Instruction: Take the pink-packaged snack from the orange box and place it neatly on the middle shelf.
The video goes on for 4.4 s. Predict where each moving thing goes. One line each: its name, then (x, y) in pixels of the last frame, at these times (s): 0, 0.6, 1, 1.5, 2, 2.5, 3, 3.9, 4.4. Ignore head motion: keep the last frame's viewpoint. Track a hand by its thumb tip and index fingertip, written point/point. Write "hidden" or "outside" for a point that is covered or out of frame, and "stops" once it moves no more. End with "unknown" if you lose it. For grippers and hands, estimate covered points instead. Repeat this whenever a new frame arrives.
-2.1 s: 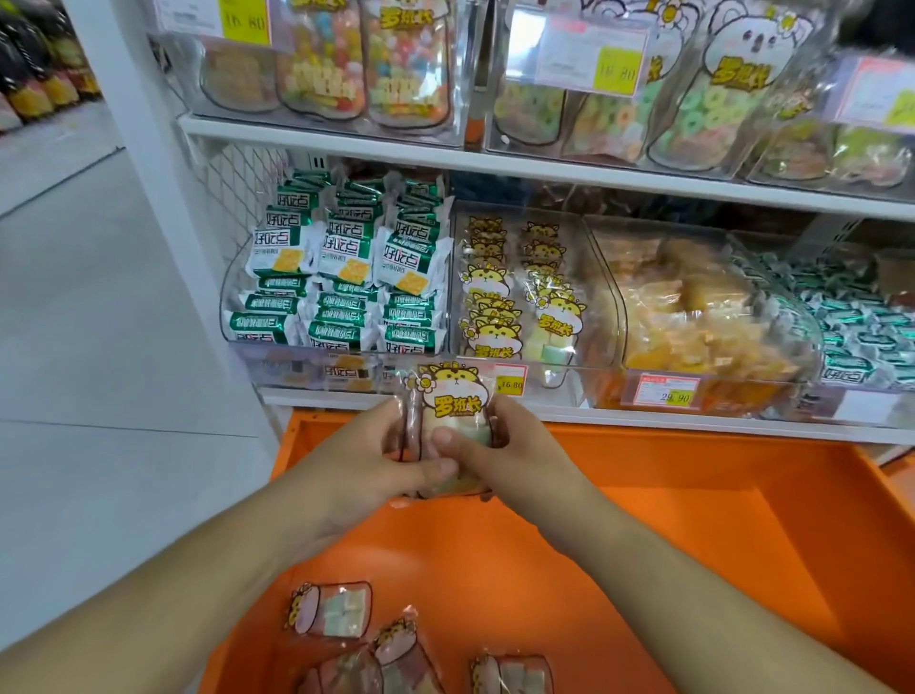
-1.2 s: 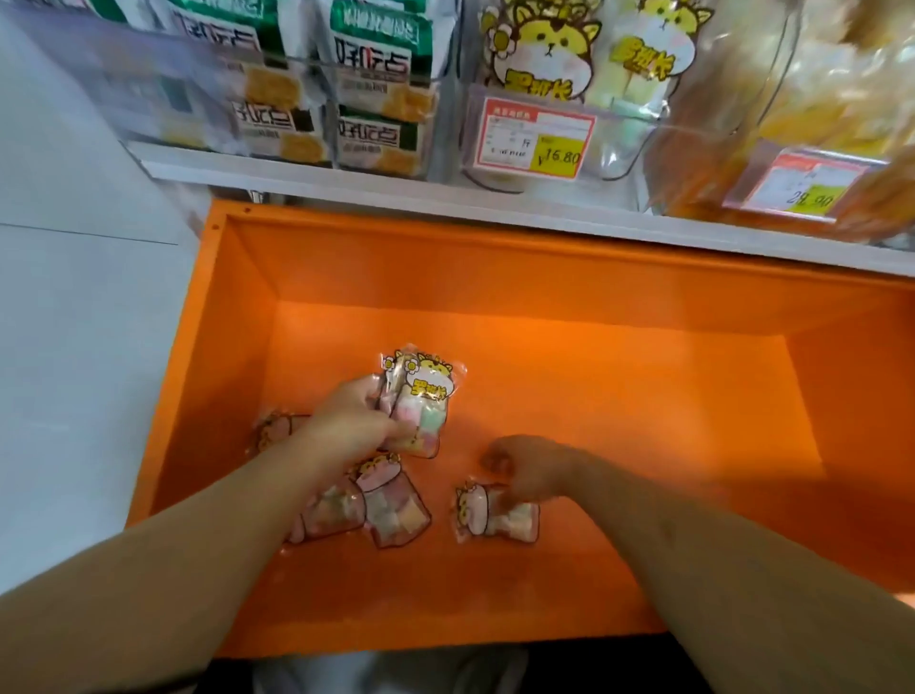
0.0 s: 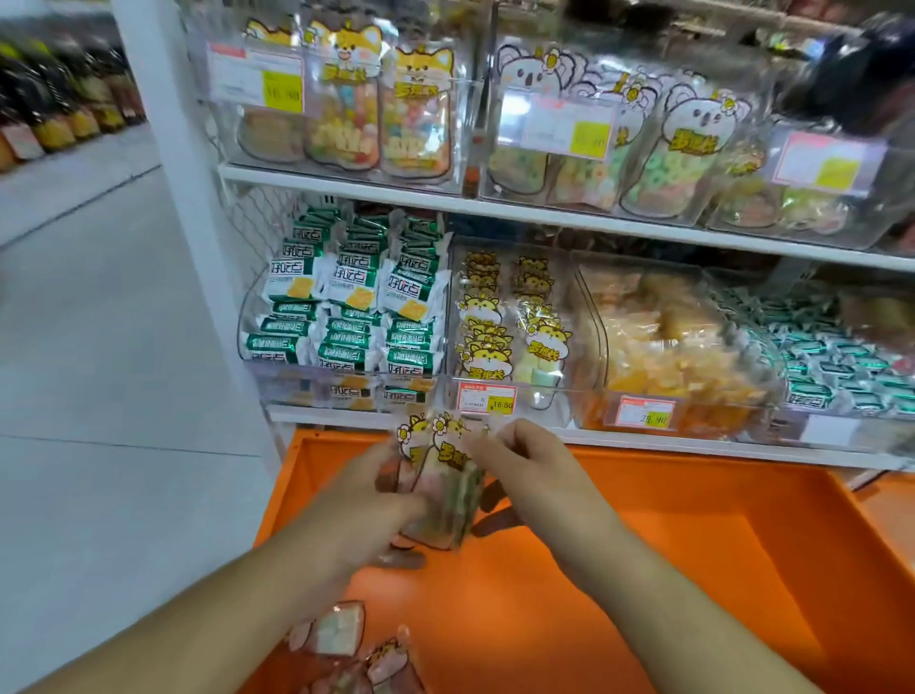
bunch of cartoon candy packets: (415, 472) (430, 434) (460, 447) (536, 362) (566, 329) (553, 363) stops
pink cartoon candy packet: (448, 484) (477, 426) (478, 440) (556, 358) (581, 327) (563, 371) (557, 380) (551, 387) (551, 387)
left hand: (440, 506)/(443, 454) (440, 432)/(475, 424) (499, 494)/(469, 446) (565, 399)/(537, 321) (567, 350)/(549, 314) (551, 376)/(528, 359) (550, 363)/(540, 311) (540, 363)/(535, 314) (430, 469)/(428, 409)
right hand: (466, 438)/(492, 467) (484, 401)/(480, 411) (482, 423)/(478, 400) (556, 387)/(572, 308) (580, 338)/(609, 285) (565, 373)/(572, 326) (561, 372)/(567, 316) (556, 363)/(561, 306) (479, 423)/(482, 362)

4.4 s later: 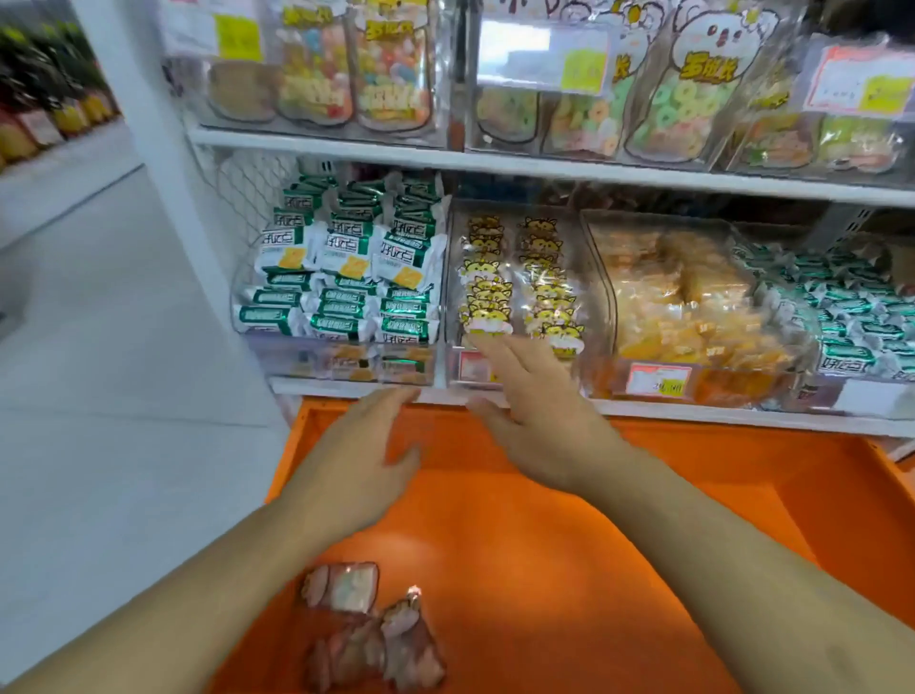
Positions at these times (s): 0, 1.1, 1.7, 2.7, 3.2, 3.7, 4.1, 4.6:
pink cartoon candy packet with green cubes: (340, 587) (356, 606) (401, 511) (456, 358) (441, 374) (434, 380) (430, 364) (458, 375)
pink cartoon candy packet with multicolored cubes: (410, 644) (403, 664) (452, 520) (521, 386) (549, 371) (545, 342) (541, 338) (515, 391)
left hand: (422, 443)/(420, 382) (359, 595)/(363, 578) (393, 512)/(394, 512) (435, 354)/(464, 366) (428, 397)/(434, 376) (420, 397)/(431, 387) (419, 383)/(429, 365) (454, 371)/(464, 367)
right hand: (469, 396)/(473, 331) (412, 644)/(421, 620) (456, 497)/(460, 501) (507, 360)/(532, 370) (565, 360)/(563, 346) (571, 339)/(545, 338) (560, 343)/(560, 359) (542, 367)/(535, 325)

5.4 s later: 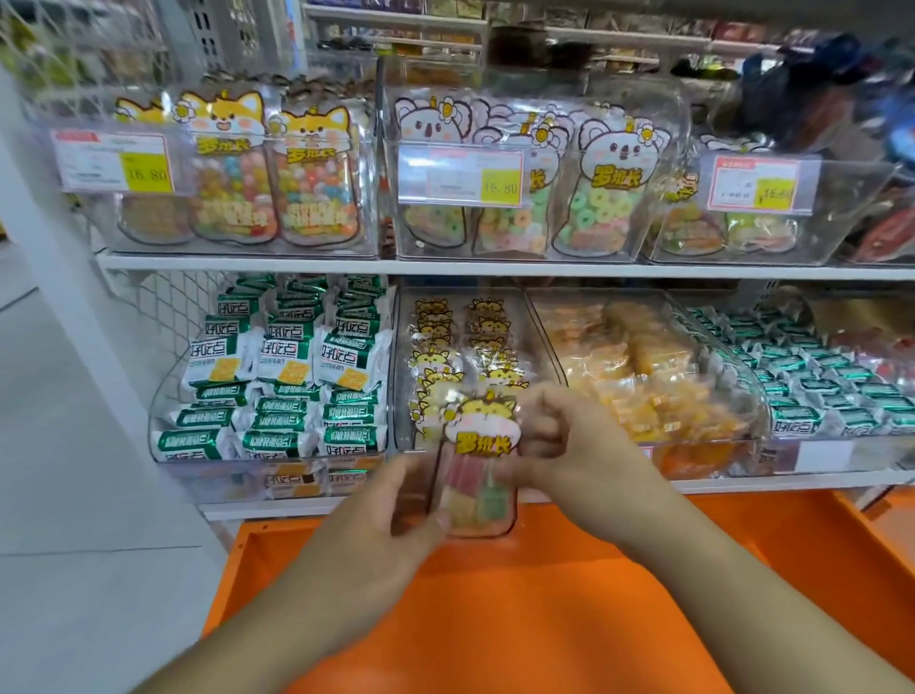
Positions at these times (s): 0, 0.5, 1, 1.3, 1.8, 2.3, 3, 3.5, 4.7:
pink cartoon candy packet with multicolored cubes: (479, 465) (450, 382) (447, 399) (445, 416) (444, 435) (443, 433) (442, 436) (442, 440) (454, 445)
left hand: (452, 501)/(460, 459) (403, 415)/(409, 359) (401, 423)/(406, 367) (418, 419)/(407, 351) (435, 413)/(433, 378) (436, 406)/(428, 380) (426, 404)/(430, 399) (432, 429)/(430, 428) (444, 407)/(437, 353)
right hand: (500, 474)/(529, 439) (466, 392)/(487, 363) (457, 402)/(480, 379) (451, 429)/(478, 398) (444, 437)/(465, 400) (470, 386)/(464, 356) (483, 384)/(462, 391) (469, 391)/(463, 380) (469, 397)/(453, 360)

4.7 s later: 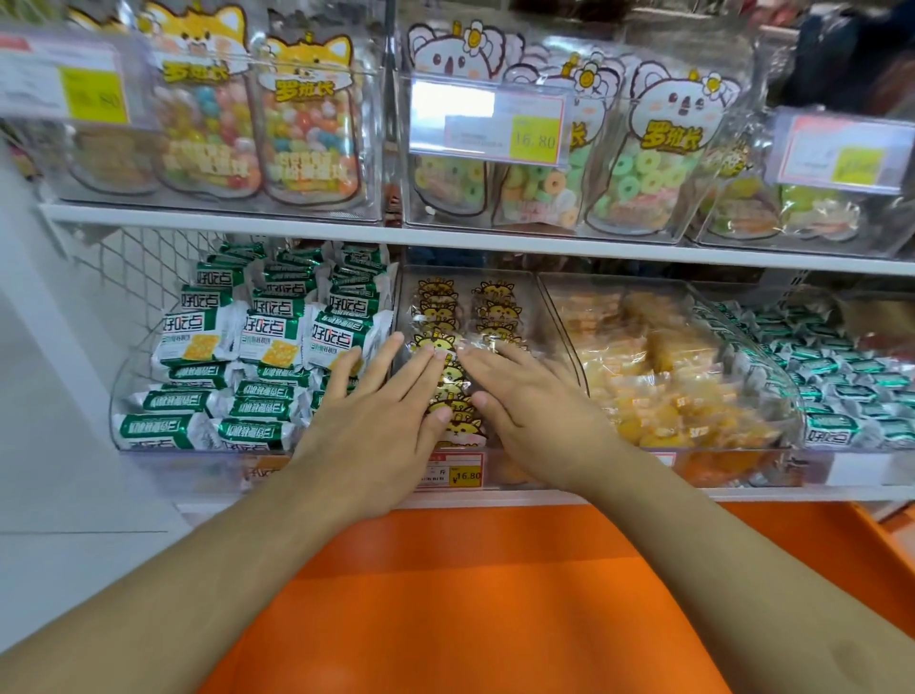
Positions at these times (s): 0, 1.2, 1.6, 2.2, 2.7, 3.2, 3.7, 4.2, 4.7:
pink cartoon candy packet: hidden outside outside outside (366, 554) (397, 474) (456, 531) (567, 397) (559, 405)
left hand: (450, 401)/(443, 339) outside/(266, 611) outside/(204, 634) outside/(223, 665) (277, 487)/(259, 537) (390, 504)/(394, 495) (450, 565)/(442, 517) (489, 404)/(501, 383) (504, 393)/(523, 407)
right hand: (477, 389)/(461, 347) outside/(320, 654) outside outside (400, 573)/(418, 507) (448, 502)/(439, 468) (465, 528)/(470, 458) (579, 402)/(607, 392) (564, 409)/(591, 394)

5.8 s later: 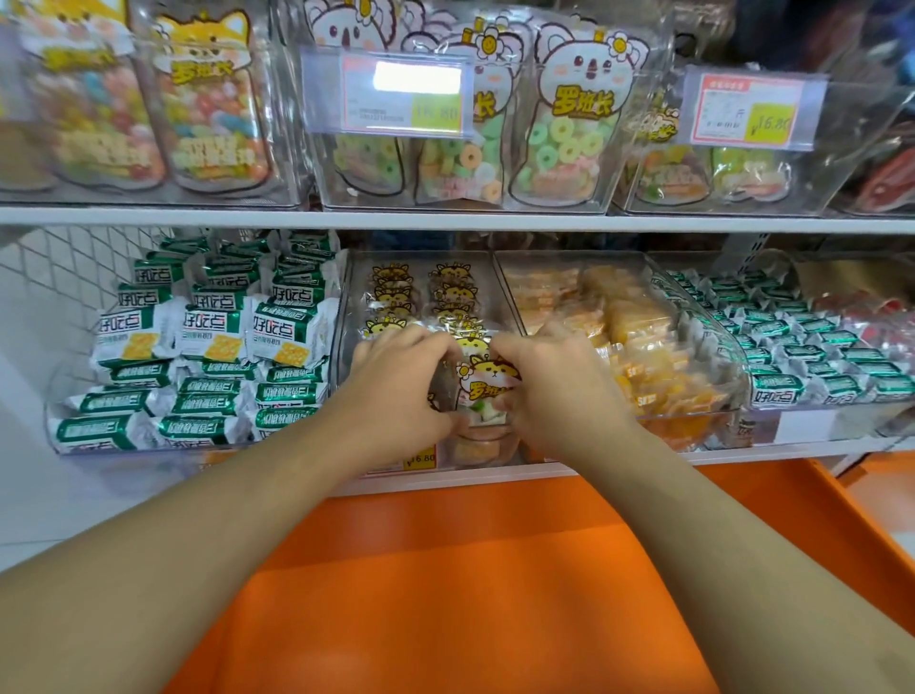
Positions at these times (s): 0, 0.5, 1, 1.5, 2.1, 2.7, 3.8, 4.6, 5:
pink cartoon candy packet: (485, 402) (489, 413) (484, 421) (482, 424) (479, 427) stops
left hand: (474, 413)/(465, 355) (465, 379)/(459, 379) (458, 405)/(451, 406) (467, 413)/(459, 409) (468, 410)/(456, 408) (445, 398)/(413, 326) (423, 338)/(407, 324) (405, 352)/(407, 326) (404, 352)/(402, 353)
right hand: (505, 395)/(508, 375) (506, 403)/(505, 375) (496, 414)/(496, 392) (491, 413)/(495, 401) (493, 411)/(495, 411) (455, 402)/(462, 340) (461, 396)/(477, 324) (416, 323)/(415, 337) (417, 330)/(412, 350)

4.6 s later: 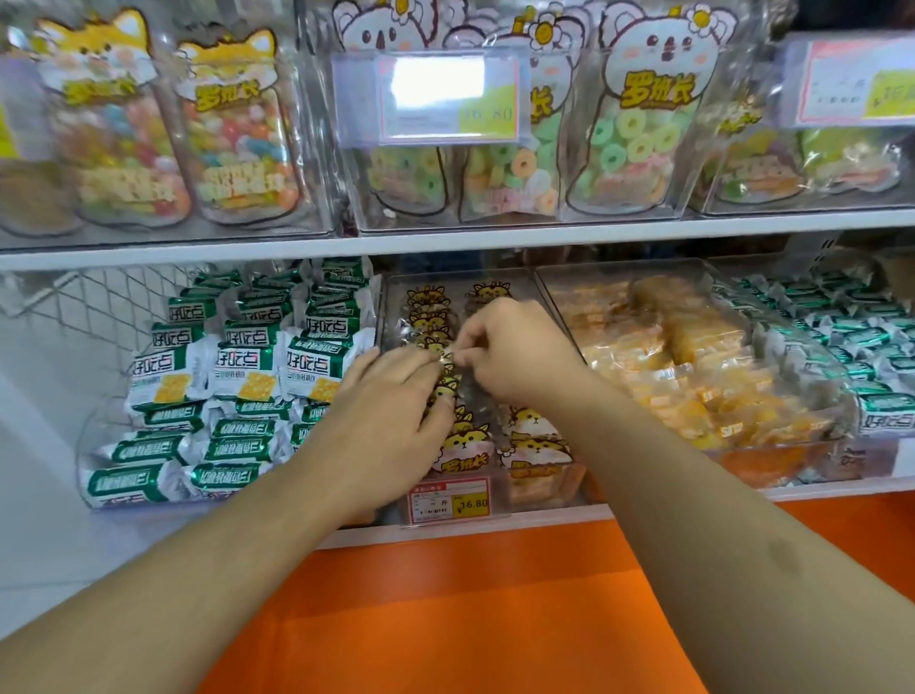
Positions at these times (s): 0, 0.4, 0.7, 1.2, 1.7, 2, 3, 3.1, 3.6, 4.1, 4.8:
left hand: (450, 385)/(449, 355) (448, 385)/(445, 384) (460, 381)/(459, 355) (497, 388)/(477, 338) (509, 406)/(485, 339) (491, 426)/(484, 346) (509, 435)/(487, 350) (501, 435)/(488, 350) (495, 437)/(484, 349) (496, 436)/(479, 344) (476, 378)/(453, 342)
right hand: (457, 351)/(458, 366) (459, 358)/(455, 381) (483, 347)/(464, 361) (516, 432)/(516, 377) (526, 452)/(540, 401) (519, 445)/(522, 393) (538, 452)/(559, 430) (539, 451)/(567, 446) (523, 438)/(522, 359) (520, 436)/(518, 362) (516, 392)/(521, 342)

